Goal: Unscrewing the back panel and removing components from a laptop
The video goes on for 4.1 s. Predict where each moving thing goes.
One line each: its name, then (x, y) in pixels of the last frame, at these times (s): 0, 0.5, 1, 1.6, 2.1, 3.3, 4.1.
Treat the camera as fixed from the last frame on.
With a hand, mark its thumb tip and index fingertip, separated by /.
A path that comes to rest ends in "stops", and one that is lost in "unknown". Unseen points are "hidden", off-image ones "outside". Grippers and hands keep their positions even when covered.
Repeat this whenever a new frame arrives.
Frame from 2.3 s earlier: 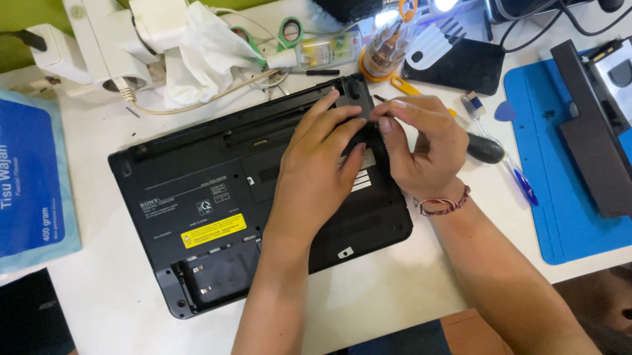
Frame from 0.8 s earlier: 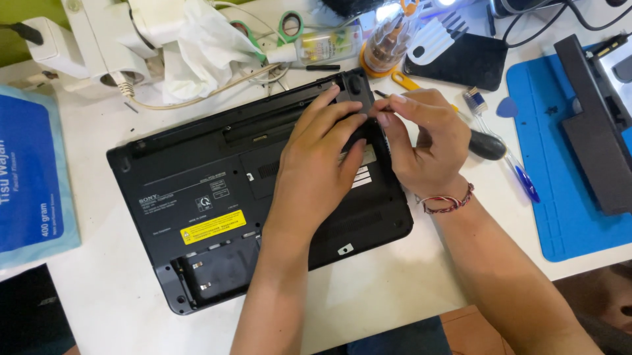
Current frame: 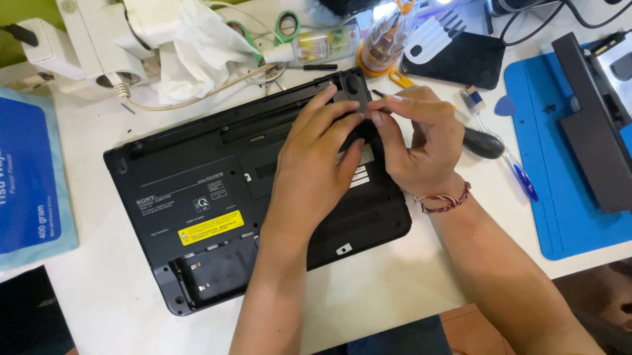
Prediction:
small silver precision screwdriver: (375, 110) (375, 112) (421, 107) outside (629, 112) (603, 117) (620, 115)
left hand: (359, 140)/(363, 114) (361, 139)/(364, 114) (355, 128)/(364, 114) (479, 145)/(498, 127) (549, 121)/(551, 105) (534, 119)/(539, 113) (537, 120)/(535, 123)
right hand: (382, 110)/(393, 105) (377, 112)/(394, 112) (422, 96)/(459, 88) outside outside (627, 105)/outside outside

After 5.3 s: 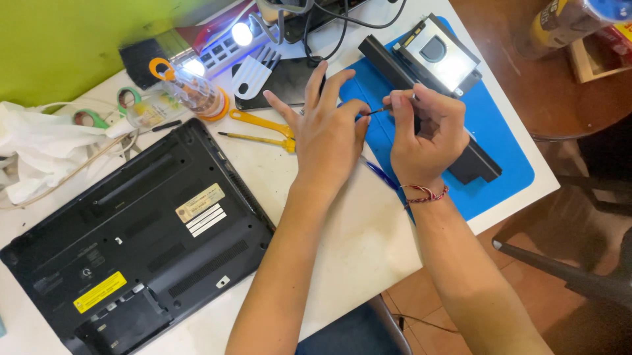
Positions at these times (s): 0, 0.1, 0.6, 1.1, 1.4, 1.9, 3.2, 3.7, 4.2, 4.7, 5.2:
small silver precision screwdriver: (391, 106) (389, 107) (392, 106) (384, 110) (260, 164) (68, 298) (23, 340) outside outside outside outside
left hand: (367, 119)/(368, 120) (366, 120)/(367, 121) (366, 126)/(357, 107) (21, 311)/(16, 302) outside outside outside stops
right hand: (402, 94)/(418, 93) (403, 93)/(418, 93) (405, 93)/(421, 91) (412, 93)/(425, 97) (277, 153)/(292, 153) (74, 291)/(69, 280) (24, 332)/(13, 319) outside outside outside outside

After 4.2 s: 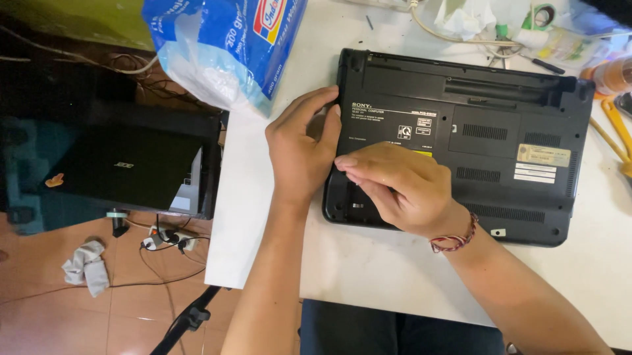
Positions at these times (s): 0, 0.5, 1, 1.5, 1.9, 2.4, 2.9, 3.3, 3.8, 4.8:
small silver precision screwdriver: (346, 168) (347, 167) (355, 164) (349, 165) (359, 157) (352, 168) stops
right hand: (350, 170)/(347, 168) (353, 168)/(350, 163) (360, 161)/(357, 156) (356, 163)/(347, 163) (358, 159)/(365, 149) (353, 164)/(353, 164) (354, 168)/(351, 163) (358, 162)/(353, 162) (355, 169)/(350, 162) (353, 164)/(350, 164)

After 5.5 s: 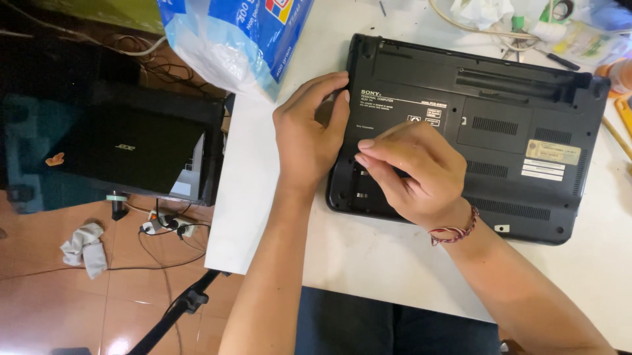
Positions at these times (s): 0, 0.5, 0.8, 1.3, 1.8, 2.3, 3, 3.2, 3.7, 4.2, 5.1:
small silver precision screwdriver: (362, 152) (362, 153) (360, 155) (357, 160) (353, 163) (352, 160) (363, 155) (371, 155) (374, 143) (481, 143) (507, 149)
right hand: (367, 150)/(364, 147) (368, 149)/(365, 146) (370, 148)/(360, 147) (364, 155)/(354, 159) (360, 163)/(346, 165) (355, 158)/(344, 157) (368, 150)/(363, 144) (379, 148)/(382, 140) (383, 137)/(386, 118) (501, 134)/(517, 110) (524, 143)/(534, 124)

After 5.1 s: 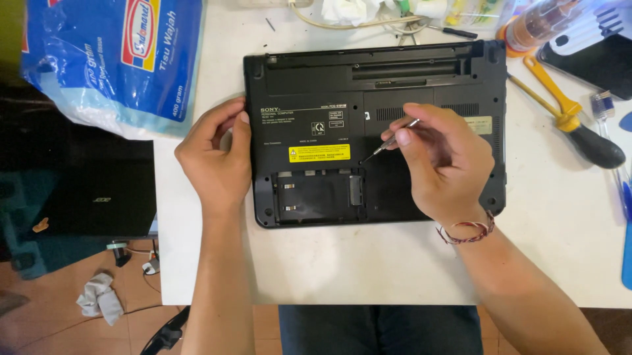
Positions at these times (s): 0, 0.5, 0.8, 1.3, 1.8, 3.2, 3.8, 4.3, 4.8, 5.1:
small silver precision screwdriver: (391, 140) (365, 160) (365, 160) (360, 160) (363, 162) (365, 156) (363, 156) (367, 155) (358, 159) (359, 158)
left hand: (239, 116)/(242, 102) (240, 116)/(241, 103) (239, 115)/(241, 103) (237, 115)/(242, 105) (238, 115)/(240, 104) (251, 115)/(246, 108) stops
right hand: (405, 131)/(408, 111) (375, 162)/(368, 161) (366, 159)/(358, 160) (366, 157)/(364, 158) (362, 165)/(365, 165) (362, 155)/(371, 153) (365, 157)/(368, 156) (363, 158)/(376, 158) (363, 159)/(364, 159) (367, 160)/(361, 154)

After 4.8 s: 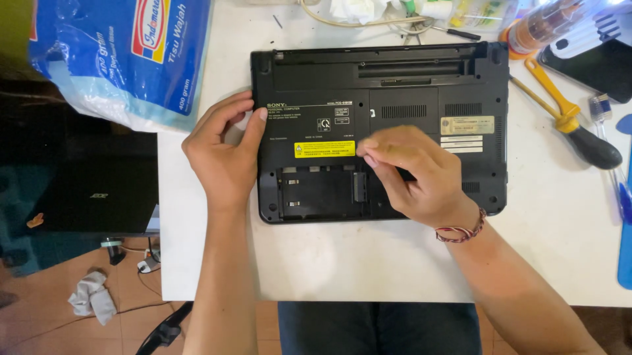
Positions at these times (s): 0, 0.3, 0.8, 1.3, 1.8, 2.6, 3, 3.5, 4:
small silver precision screwdriver: (366, 153) (367, 152) (374, 147) (373, 149) (477, 125) outside outside outside (578, 198)
left hand: (260, 110)/(254, 102) (260, 110)/(254, 102) (261, 109)/(255, 101) (265, 107)/(254, 104) (266, 109)/(258, 101) outside (626, 195)/outside outside (508, 226)/(497, 188)
right hand: (371, 154)/(373, 153) (374, 154)/(370, 147) (370, 151)/(385, 145) (372, 149)/(372, 142) (471, 128)/(492, 105) outside outside outside (599, 196)/(625, 191)

